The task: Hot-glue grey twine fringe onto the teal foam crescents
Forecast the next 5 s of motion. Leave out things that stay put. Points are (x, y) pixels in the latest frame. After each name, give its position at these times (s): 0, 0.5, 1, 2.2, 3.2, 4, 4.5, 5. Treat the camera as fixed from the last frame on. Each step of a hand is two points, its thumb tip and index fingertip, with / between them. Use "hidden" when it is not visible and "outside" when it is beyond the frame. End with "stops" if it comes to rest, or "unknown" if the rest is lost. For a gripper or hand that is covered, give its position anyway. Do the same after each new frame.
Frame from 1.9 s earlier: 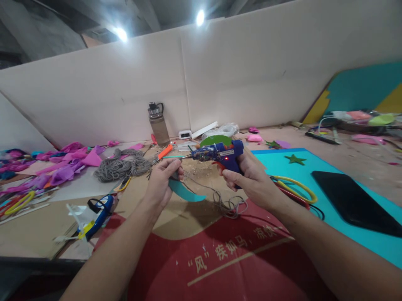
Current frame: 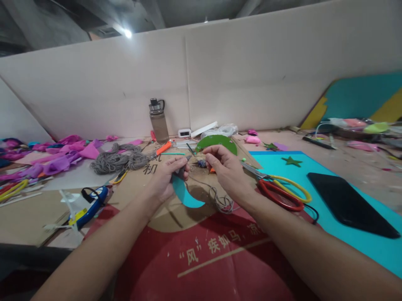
teal foam crescent: (182, 192) (185, 189) (184, 183) (180, 196) (185, 192) (182, 196) (182, 197) (179, 195)
left hand: (188, 158)/(186, 162) (192, 162)/(189, 162) (191, 163)/(188, 161) (194, 162)/(193, 166) (190, 160)/(187, 162) (195, 162)/(192, 162) (196, 162)/(194, 164) (195, 163)/(193, 165)
right hand: (207, 153)/(204, 154) (201, 157)/(202, 158) (199, 161)/(198, 164) (200, 160)/(200, 157) (213, 148)/(212, 147) (201, 161)/(200, 157) stops

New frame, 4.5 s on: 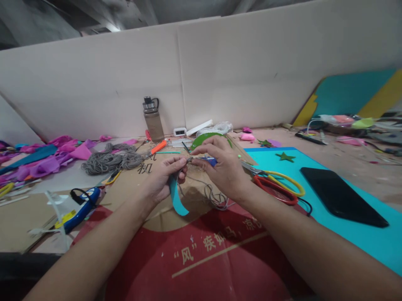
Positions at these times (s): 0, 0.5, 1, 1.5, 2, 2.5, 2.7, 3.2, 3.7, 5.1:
teal foam crescent: (175, 195) (172, 193) (177, 185) (179, 183) (179, 182) (179, 183) (179, 186) (175, 195) (173, 199) (179, 191)
right hand: (194, 158)/(192, 155) (194, 159)/(191, 156) (199, 150)/(200, 153) (198, 148)/(192, 155) (194, 154)/(194, 157) (193, 156)/(195, 160) (193, 157)/(195, 160) (192, 160)/(196, 162) (192, 158)/(192, 156) (192, 160)/(193, 163)

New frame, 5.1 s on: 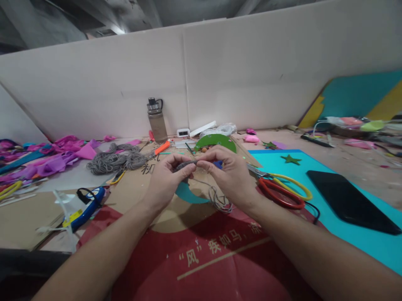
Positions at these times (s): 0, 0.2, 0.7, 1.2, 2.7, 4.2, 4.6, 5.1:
teal foam crescent: (184, 192) (185, 190) (185, 187) (185, 190) (184, 191) (183, 184) (185, 189) (179, 199)
left hand: (197, 165)/(190, 164) (196, 164)/(190, 162) (194, 164)/(188, 162) (195, 164)/(190, 163) (198, 164)/(191, 163) (191, 161)/(185, 160) (196, 164)/(191, 164) (192, 157)/(193, 162)
right hand: (197, 162)/(199, 165) (198, 162)/(197, 160) (199, 159)/(200, 161) (197, 161)/(199, 162) (198, 159)/(198, 160) (200, 155)/(199, 154) (197, 161)/(197, 161) (197, 160)/(193, 153)

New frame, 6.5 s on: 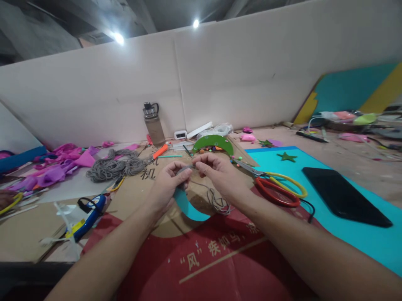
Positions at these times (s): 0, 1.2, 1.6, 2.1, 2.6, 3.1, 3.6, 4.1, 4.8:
blue hot glue gun: (201, 166) (201, 166) (201, 166) (209, 165) (212, 139) (204, 146) (203, 147) (204, 147) (206, 144)
teal foam crescent: (184, 205) (182, 202) (179, 194) (174, 187) (171, 183) stops
left hand: (194, 170)/(186, 172) (195, 172)/(189, 172) (188, 166)/(184, 166) (180, 162)/(178, 161) (172, 158)/(171, 160) (170, 156)/(168, 158) (171, 156)/(169, 159) (169, 156)/(168, 159) (168, 154)/(167, 158)
right hand: (196, 163)/(193, 163) (192, 167)/(194, 170) (205, 157)/(206, 162) (216, 175)/(217, 173) (207, 155)/(208, 147) (203, 160)/(202, 160) (202, 160)/(203, 159) (203, 160)/(206, 161) (205, 159)/(207, 158)

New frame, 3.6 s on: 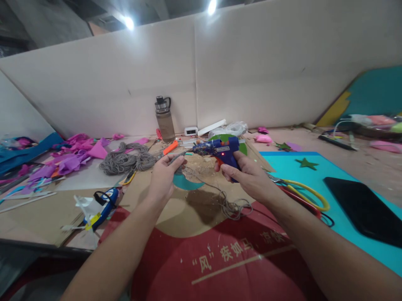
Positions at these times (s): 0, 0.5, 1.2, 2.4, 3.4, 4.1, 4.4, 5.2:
blue hot glue gun: (222, 150) (224, 150) (227, 148) (230, 148) (231, 147) (230, 148) (226, 150) (225, 150)
teal foam crescent: (182, 182) (183, 182) (185, 182) (180, 176) hidden (192, 176) (195, 181) (193, 190)
loose grey twine strand: (234, 208) (234, 208) (234, 208) (230, 205) (219, 199) stops
left hand: (186, 156)/(183, 158) (184, 156)/(182, 159) (183, 154)/(182, 158) (180, 153)/(179, 152) (178, 158)/(180, 156) (178, 153)/(179, 155) stops
right hand: (220, 164)/(219, 161) (221, 163)/(223, 164) (224, 163)/(225, 162) (225, 164)/(223, 161) (227, 163)/(228, 163) (229, 161)/(226, 159) (224, 164)/(222, 163) (224, 165)/(221, 163)

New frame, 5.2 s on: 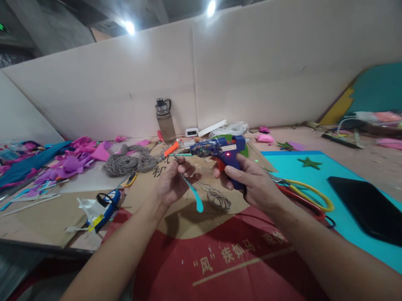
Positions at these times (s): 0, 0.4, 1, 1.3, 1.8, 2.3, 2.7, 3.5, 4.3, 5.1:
blue hot glue gun: (224, 151) (222, 153) (224, 151) (224, 151) (226, 151) (225, 151) (227, 150) (216, 174) stops
teal foam crescent: (193, 191) (194, 196) (194, 192) (193, 190) (185, 180) (185, 180) (188, 181) (194, 194) (194, 193) hidden
loose grey twine strand: (218, 199) (218, 199) (218, 199) (218, 199) (217, 198) (217, 198) (217, 199) (223, 205) (222, 204) (221, 208)
left hand: (178, 156)/(181, 162) (178, 162)/(181, 165) (180, 158)/(182, 163) (179, 159)/(182, 163) (181, 156)/(178, 159) (181, 156)/(177, 159) (183, 157)/(182, 161) (196, 163)/(193, 167) (197, 164)/(195, 166) (197, 175)/(200, 174)

